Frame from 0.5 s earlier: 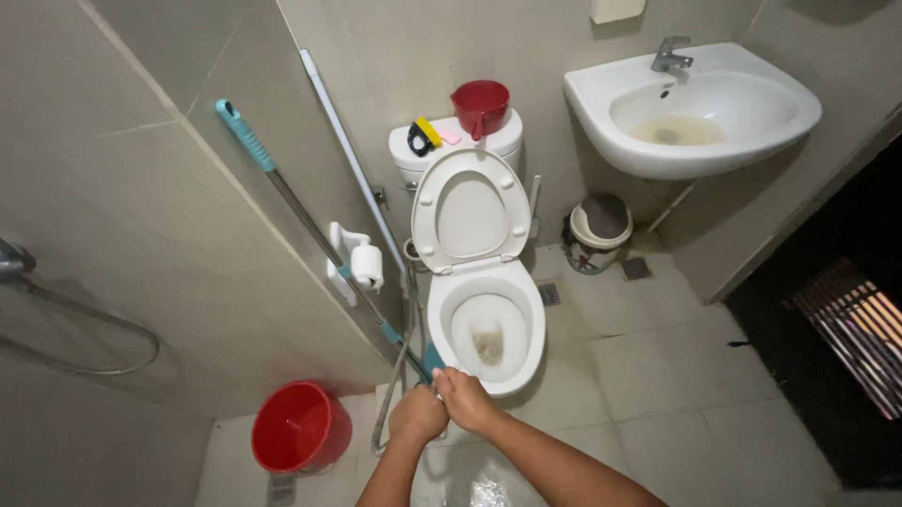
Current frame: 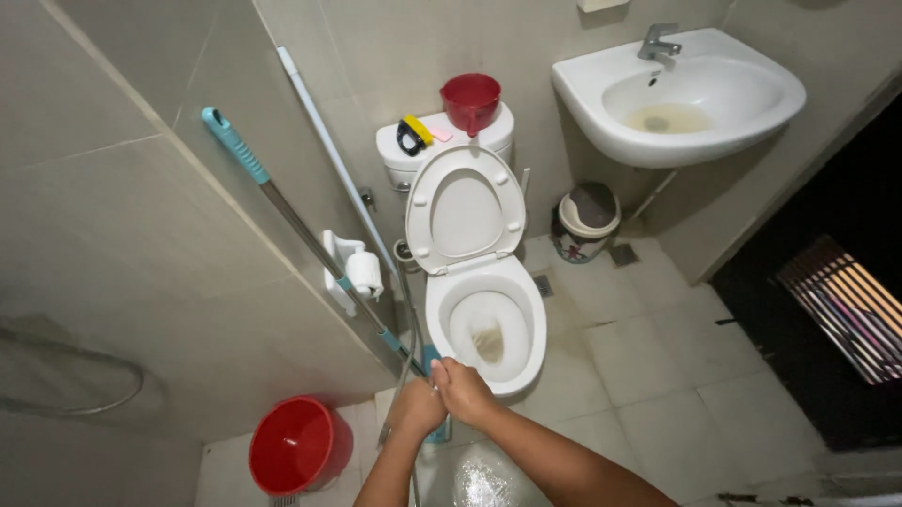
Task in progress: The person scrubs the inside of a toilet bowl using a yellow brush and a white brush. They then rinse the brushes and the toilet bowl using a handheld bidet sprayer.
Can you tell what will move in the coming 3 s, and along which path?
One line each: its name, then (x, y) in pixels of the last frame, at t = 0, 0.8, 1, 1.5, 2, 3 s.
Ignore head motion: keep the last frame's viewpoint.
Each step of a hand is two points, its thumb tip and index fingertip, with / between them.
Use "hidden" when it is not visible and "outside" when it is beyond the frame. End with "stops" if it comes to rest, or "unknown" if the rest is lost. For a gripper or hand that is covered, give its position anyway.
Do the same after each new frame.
chrome handheld bidet sprayer: (434, 383) (409, 360) (399, 358) (399, 352) (398, 333) (426, 263)
left hand: (440, 373)/(434, 398) (419, 362)/(418, 368) (411, 360)/(408, 374) (411, 364)/(410, 356) (409, 334)/(413, 333) (438, 272)/(430, 278)
right hand: (434, 362)/(438, 379) (404, 340)/(412, 352) (394, 342)/(403, 353) (384, 343)/(392, 348) (379, 324)/(382, 318) (441, 188)/(445, 158)

